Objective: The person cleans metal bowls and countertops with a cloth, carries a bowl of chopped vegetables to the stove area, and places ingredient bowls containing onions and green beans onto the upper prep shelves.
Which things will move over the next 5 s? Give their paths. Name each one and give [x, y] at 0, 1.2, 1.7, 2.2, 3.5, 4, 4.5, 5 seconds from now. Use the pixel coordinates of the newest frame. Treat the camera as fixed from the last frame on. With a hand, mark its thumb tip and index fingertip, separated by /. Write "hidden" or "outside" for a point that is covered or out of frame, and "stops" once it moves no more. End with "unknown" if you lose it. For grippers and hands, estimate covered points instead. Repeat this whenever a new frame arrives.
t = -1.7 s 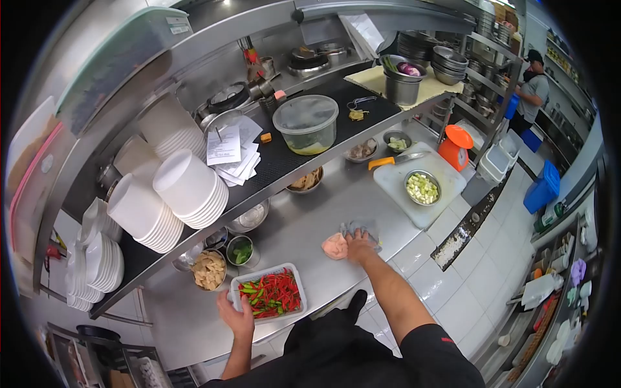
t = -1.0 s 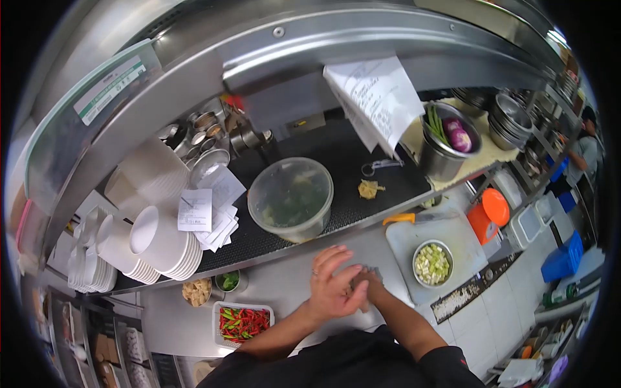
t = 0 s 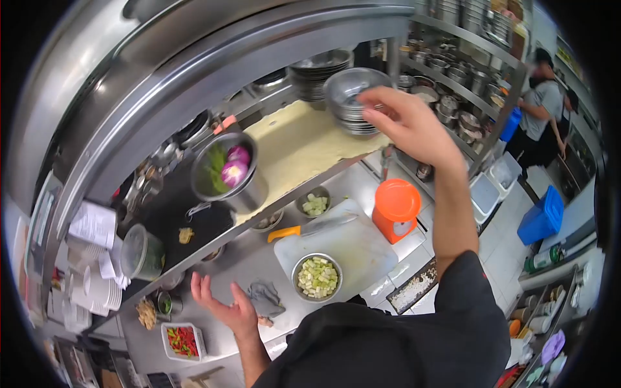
deep steel cup: hidden hidden hidden hidden hidden hidden [500, 4] [488, 9]
steel cup holding pink scissors: hidden hidden hidden [530, 37] [507, 19] [509, 20] [502, 7] outside
left hand: [229, 285]/[205, 277] [438, 254]/[435, 236] [507, 161]/[505, 141] [501, 31]/[493, 23] [507, 27]/[504, 23] [512, 23]/[506, 17] [510, 12]/[501, 4] [496, 14]/outside
right hand: [368, 115]/[362, 97] [527, 211]/[519, 195] [555, 199]/[552, 179] [541, 64]/[542, 60] [496, 13]/[499, 13] [500, 14]/[503, 14] outside outside

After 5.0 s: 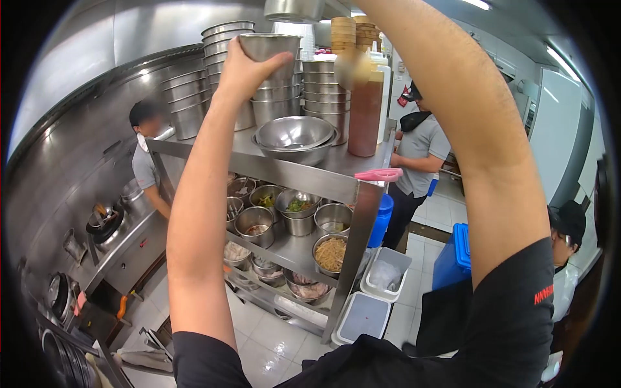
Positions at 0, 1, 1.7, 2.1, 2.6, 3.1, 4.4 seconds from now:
deep steel cup: [270, 58] [236, 262] outside outside hidden hidden hidden
left hand: [287, 58]/[244, 42] [263, 287]/[181, 260] outside unknown
right hand: [297, 14]/[310, 12] [307, 51]/[316, 47] outside outside unknown

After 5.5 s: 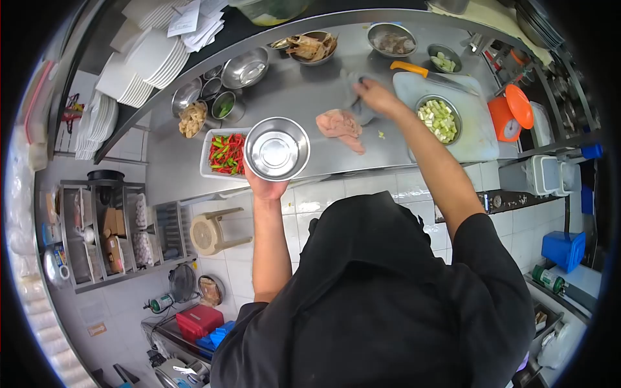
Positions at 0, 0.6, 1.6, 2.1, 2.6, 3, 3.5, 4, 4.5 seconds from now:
gray cloth: [359, 97] [376, 88] stops
shallow steel bowl: [438, 120] [438, 120] [431, 108] [391, 94] [387, 94] [389, 100] [396, 81] [322, 84] [306, 110]
deep steel cup: [277, 149] [359, 135] [391, 123] stops
left hand: [246, 149]/[270, 134] [332, 128]/[353, 122] [368, 96]/[365, 96] [358, 83]/[369, 82] [361, 93]/[361, 87] [363, 102]/[368, 98] [379, 93]/[381, 93] [322, 103]/[322, 103] [298, 129]/[296, 125]
right hand: [354, 85]/[360, 85] [455, 133]/[452, 141] [440, 129]/[440, 120] [413, 107]/[420, 91] [411, 109]/[414, 92] [414, 106]/[417, 95] [415, 96]/[411, 94] [416, 125]/[418, 114] [402, 126]/[400, 114]

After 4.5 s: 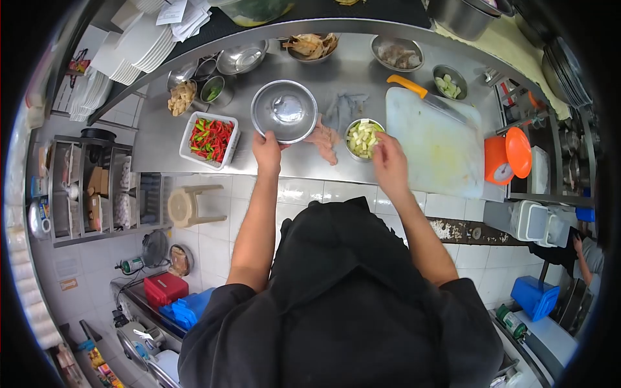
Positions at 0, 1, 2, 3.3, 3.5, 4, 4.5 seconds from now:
gray cloth: [344, 111] [263, 97] [323, 103] [323, 103] [323, 103] [323, 103] hidden
shallow steel bowl: [284, 112] [265, 112] [522, 72] hidden hidden hidden hidden
deep steel cup: [365, 139] [365, 139] [365, 139] [218, 218] [183, 248] [155, 261] [154, 296]
left hand: [269, 131]/[270, 126] [242, 114]/[240, 101] [318, 116]/[321, 108] [216, 228]/[217, 231] [189, 250]/[191, 253] [168, 267]/[171, 270] [155, 304]/[156, 303]
right hand: [373, 150]/[374, 136] [257, 121]/[250, 111] [514, 137]/[532, 131] [208, 205]/[203, 200] [183, 239]/[180, 232] [153, 258]/[148, 254] [94, 138]/[98, 129]

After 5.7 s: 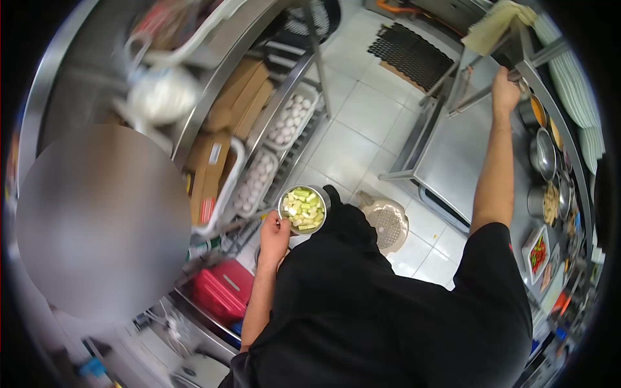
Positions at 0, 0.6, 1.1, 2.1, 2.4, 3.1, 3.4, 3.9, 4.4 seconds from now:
deep steel cup: [303, 209] [422, 24] outside [475, 4] outside [541, 53] [547, 74] [540, 75] [538, 77]
left hand: [285, 218]/[286, 220] [397, 37]/[393, 38] [423, 4]/[420, 6] [462, 17]/[459, 16] [475, 10]/[473, 9] [465, 14]/[461, 12] [437, 11]/[431, 10] [426, 8]/[422, 10] [449, 8]/[444, 7]
right hand: [503, 66]/[502, 77] [507, 64]/[500, 73] [514, 91]/[508, 98] [464, 36]/[463, 43] [480, 19]/[479, 24] [539, 72]/[537, 74] [544, 89]/[542, 91] [536, 90]/[534, 89] [533, 91]/[532, 94]

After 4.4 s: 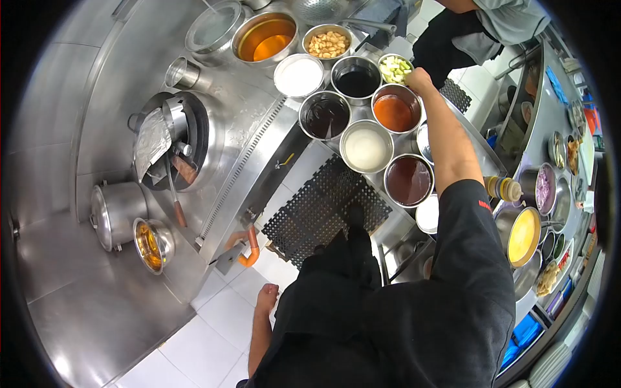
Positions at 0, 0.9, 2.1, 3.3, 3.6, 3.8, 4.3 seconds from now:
deep steel cup: [395, 71] [401, 193] hidden hidden hidden hidden hidden
left hand: [278, 286]/[277, 289] [278, 285]/[276, 286] outside [456, 385]/[444, 385] [482, 355]/[483, 353] [481, 357]/[481, 356] [515, 332]/[511, 325]
right hand: [408, 78]/[410, 79] [376, 339]/[380, 333] [435, 373]/[435, 371] [515, 348]/[516, 346] [538, 355]/[541, 357] [531, 354]/[535, 357] [531, 354]/[535, 356]

